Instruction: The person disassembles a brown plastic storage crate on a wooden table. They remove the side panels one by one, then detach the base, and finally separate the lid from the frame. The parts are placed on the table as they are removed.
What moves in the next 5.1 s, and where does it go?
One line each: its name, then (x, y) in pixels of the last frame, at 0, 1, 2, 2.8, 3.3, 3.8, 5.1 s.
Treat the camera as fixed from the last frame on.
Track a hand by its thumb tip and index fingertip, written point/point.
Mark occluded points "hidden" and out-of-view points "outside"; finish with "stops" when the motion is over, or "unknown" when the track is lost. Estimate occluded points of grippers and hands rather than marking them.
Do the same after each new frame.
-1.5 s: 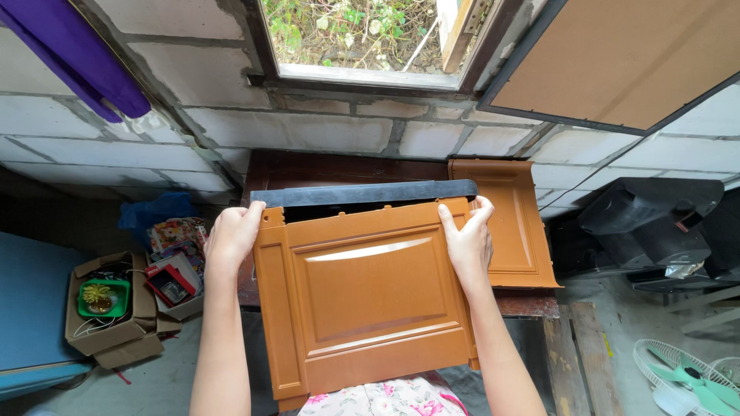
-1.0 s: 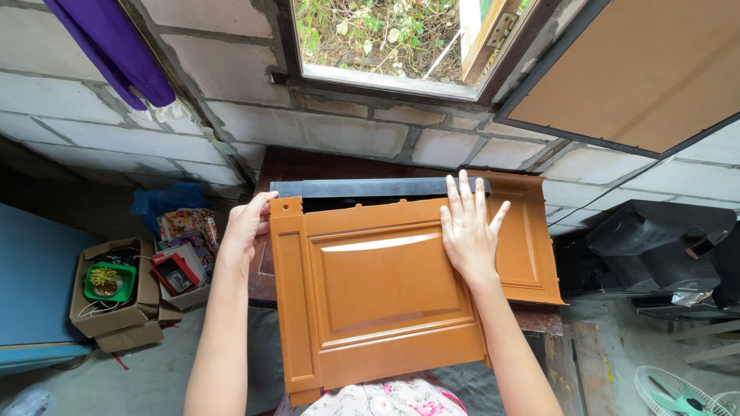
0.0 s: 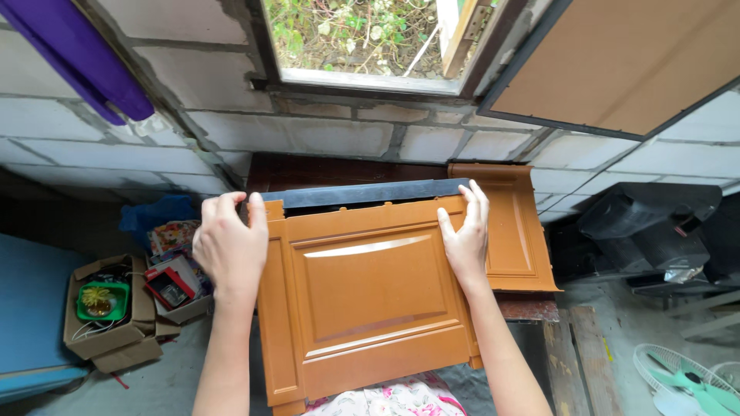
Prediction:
large brown plastic crate panel: (370, 296) (369, 301) (358, 286) (355, 289) (356, 292) (348, 287) (350, 289)
left hand: (254, 194)/(241, 196) (442, 194)/(434, 178) (445, 201)/(436, 182) stops
right hand: (440, 210)/(463, 186) (445, 199)/(454, 195) (448, 205)/(455, 206) (449, 208)/(448, 206) (445, 205)/(458, 200) (445, 208)/(455, 211) (448, 206)/(457, 222)

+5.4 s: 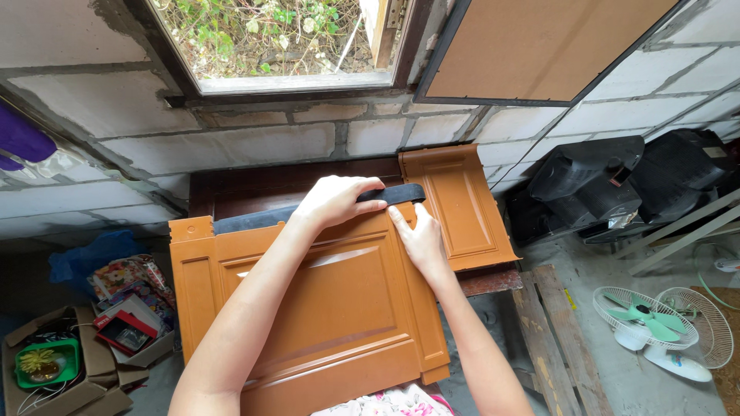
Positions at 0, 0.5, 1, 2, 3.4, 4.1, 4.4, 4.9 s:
large brown plastic crate panel: (310, 310) (317, 315) (309, 311) (280, 280) (296, 293) (305, 299) stops
black plastic crate base: (303, 211) (301, 216) (299, 212) (281, 182) (289, 198) stops
left hand: (386, 205)/(378, 189) (382, 205)/(374, 188) (383, 205)/(373, 186) (362, 186)/(347, 172) (374, 196)/(352, 184) (372, 196)/(355, 183) (373, 194)/(352, 179) (369, 191)/(350, 178)
right hand: (389, 208)/(403, 212) (381, 215)/(399, 213) (383, 210)/(402, 210) (370, 189)/(378, 187) (385, 197)/(378, 203) (380, 197)/(383, 202) (383, 194)/(384, 204) (378, 191)/(388, 200)

